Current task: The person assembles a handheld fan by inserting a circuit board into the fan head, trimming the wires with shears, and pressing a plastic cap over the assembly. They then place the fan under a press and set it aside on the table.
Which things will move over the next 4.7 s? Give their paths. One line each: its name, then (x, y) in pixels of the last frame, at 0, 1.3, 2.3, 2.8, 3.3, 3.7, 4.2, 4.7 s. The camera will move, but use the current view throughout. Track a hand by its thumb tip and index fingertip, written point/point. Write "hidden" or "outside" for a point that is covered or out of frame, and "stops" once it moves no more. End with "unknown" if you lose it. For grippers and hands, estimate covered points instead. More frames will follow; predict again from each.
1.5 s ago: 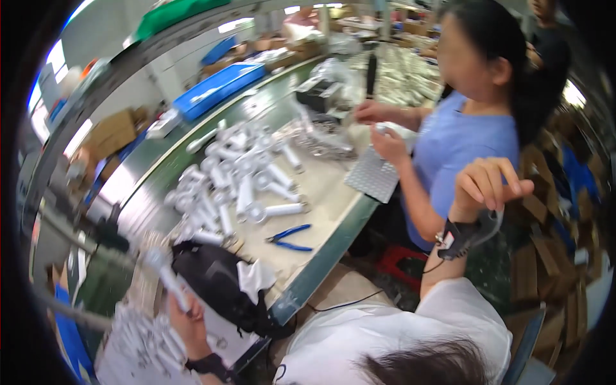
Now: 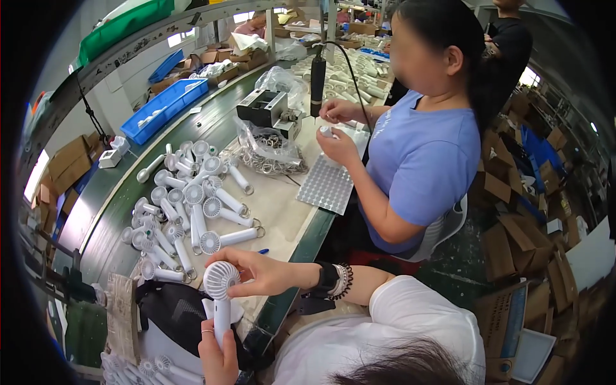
white handheld fan: (221, 300) (243, 306) (234, 323) (226, 322) (222, 320) (225, 322) (223, 327) (227, 323)
left hand: (226, 330)/(224, 326) (242, 328)/(229, 320) (244, 326)/(245, 318) (237, 318)/(236, 318) (235, 317)/(222, 311) (238, 319)/(222, 316) (238, 325)/(221, 321) (248, 328)/(222, 322)
right hand: (231, 298)/(206, 267) (257, 296)/(233, 277) (237, 315)/(209, 305) (232, 317)/(206, 308) (231, 319)/(202, 298) (234, 322)/(210, 304) (233, 326)/(208, 309) (240, 322)/(216, 310)

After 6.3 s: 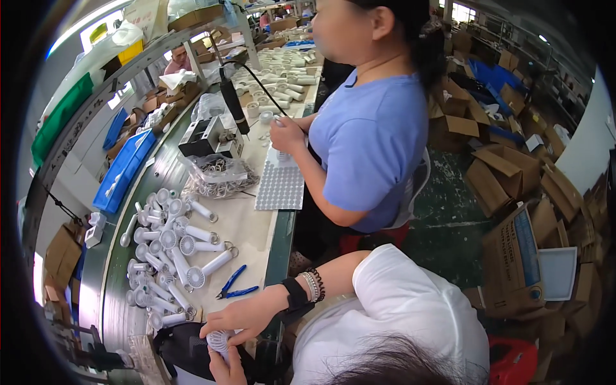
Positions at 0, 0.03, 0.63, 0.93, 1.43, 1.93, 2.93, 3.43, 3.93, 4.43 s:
white handheld fan: (221, 348) (222, 349) (239, 354) (238, 354) (240, 350) (238, 354) (214, 359) (211, 360) (216, 368) (226, 369)
left hand: (232, 346)/(225, 342) (231, 346)/(225, 343) (248, 351)/(234, 349) (249, 350)/(235, 348) (249, 351)/(236, 347) (249, 352)/(238, 350) (201, 353)/(212, 344) (194, 349)/(210, 346) (207, 349)/(229, 358) (212, 348)/(228, 365)

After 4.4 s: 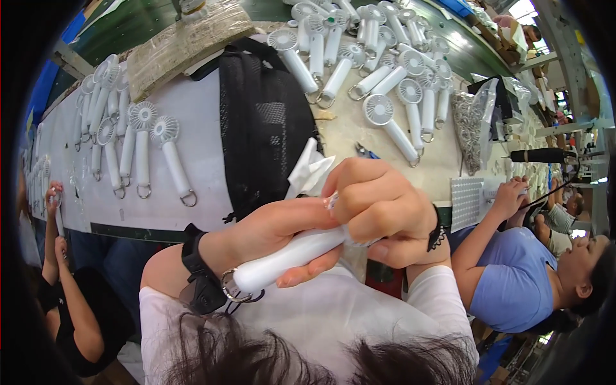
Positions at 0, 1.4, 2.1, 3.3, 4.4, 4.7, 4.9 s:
white handheld fan: (313, 245) (316, 253) (317, 244) (324, 245) (348, 223) (348, 222) (349, 217)
small round plastic cap: hidden hidden (378, 212) (391, 200) (396, 209) (400, 204) (409, 192)
small green circuit board: hidden hidden hidden hidden (386, 211) (388, 208) (398, 200)
left hand: (336, 201)/(326, 251) (342, 218)/(343, 253) (339, 211)/(355, 224) (350, 210)/(358, 229) (379, 231)/(359, 237) (375, 217)/(359, 226) (377, 214)/(362, 221)
right hand: (371, 251)/(355, 237) (371, 264)/(373, 246) (364, 237)/(364, 201) (387, 221)/(398, 200) (390, 234)/(400, 207) (399, 232)/(400, 202) (420, 222)/(416, 185)

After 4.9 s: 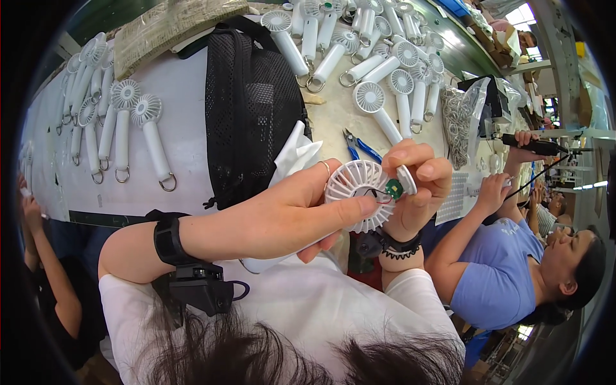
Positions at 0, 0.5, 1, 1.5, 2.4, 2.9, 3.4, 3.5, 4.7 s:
white handheld fan: (341, 204) (347, 203) (345, 203) (343, 202) (335, 194) (334, 196) (332, 198) (330, 198) (317, 184)
small round plastic cap: (406, 180) (412, 171) (418, 164) (418, 159) (404, 156) (404, 167) (419, 202) (420, 209) (385, 207)
small green circuit board: (394, 188) (396, 179) (394, 185) (392, 191) (378, 183) (380, 216) (380, 214) (378, 213) (354, 202)
right hand: (417, 211)/(413, 173) (430, 200)/(420, 152) (439, 195)/(427, 143) (437, 176)/(423, 136) (419, 160)/(406, 132) (418, 164)/(402, 137) (407, 207)/(390, 179) (378, 219)/(382, 198) (359, 204)/(365, 206)

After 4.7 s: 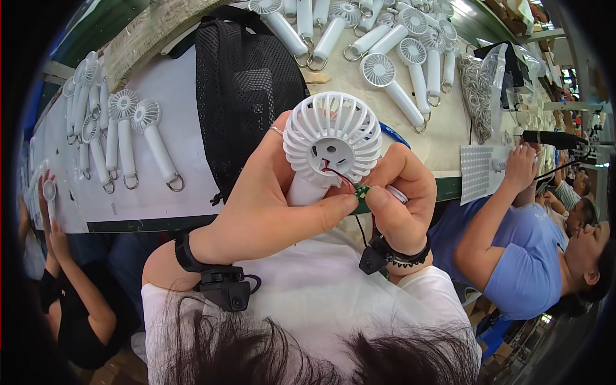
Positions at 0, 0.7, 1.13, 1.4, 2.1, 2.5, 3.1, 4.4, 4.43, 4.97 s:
white handheld fan: (318, 173) (314, 173) (313, 166) (314, 168) (304, 159) (298, 149) (306, 151) (302, 144) (300, 143) (277, 140)
small round plastic cap: (398, 195) (393, 195) (397, 186) (395, 184) (376, 182) (366, 166) hidden hidden hidden (372, 145)
small green circuit board: (362, 192) (360, 192) (351, 189) (349, 188) (337, 176) (328, 164) (327, 166) (331, 168) (331, 167) (315, 146)
left hand: (350, 204)/(336, 123) (346, 204)/(333, 120) (343, 196)/(323, 96) (338, 196)/(323, 88) (327, 182)/(315, 86) (325, 171)/(310, 82) (322, 169)/(312, 90) (325, 166)/(315, 96) (324, 165)/(313, 93) (310, 150)/(288, 82)
right hand: (368, 193)/(375, 194) (363, 196)/(375, 194) (359, 193)/(361, 180) (354, 194)/(359, 181) (342, 177)/(352, 175) (335, 166)/(345, 168) (341, 170)/(339, 158) (347, 168)/(340, 159) (346, 166)/(340, 157) (339, 140)/(336, 126)

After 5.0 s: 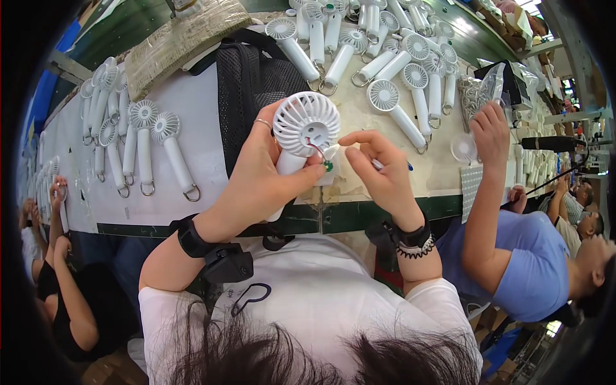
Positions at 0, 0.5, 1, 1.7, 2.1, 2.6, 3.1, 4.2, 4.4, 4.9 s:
white handheld fan: (294, 159) (292, 161) (296, 173) stops
small round plastic cap: (377, 165) (362, 164) stops
blue-handled shears: (380, 147) (380, 147) (386, 162) (372, 191) (370, 189) (370, 189) (368, 190) (368, 190) (368, 191) (379, 189)
small green circuit board: (327, 166) (323, 173) (329, 190) (332, 187) stops
left hand: (323, 169)/(304, 107) (319, 176)/(310, 116) (328, 191)/(324, 128) (328, 192)/(311, 123) (324, 187)/(309, 120) (323, 187)/(305, 121) (322, 187)/(304, 122) (322, 188)/(305, 122) (323, 188)/(305, 120) (326, 189)/(310, 125)
right hand: (348, 160)/(345, 148) (365, 172)/(365, 149) (400, 177)/(396, 146) (395, 207)/(376, 160) (392, 206)/(375, 159) (390, 202)/(377, 156) (391, 205)/(374, 158) (392, 199)/(374, 163) (392, 202)/(369, 166) (400, 194)/(378, 158)

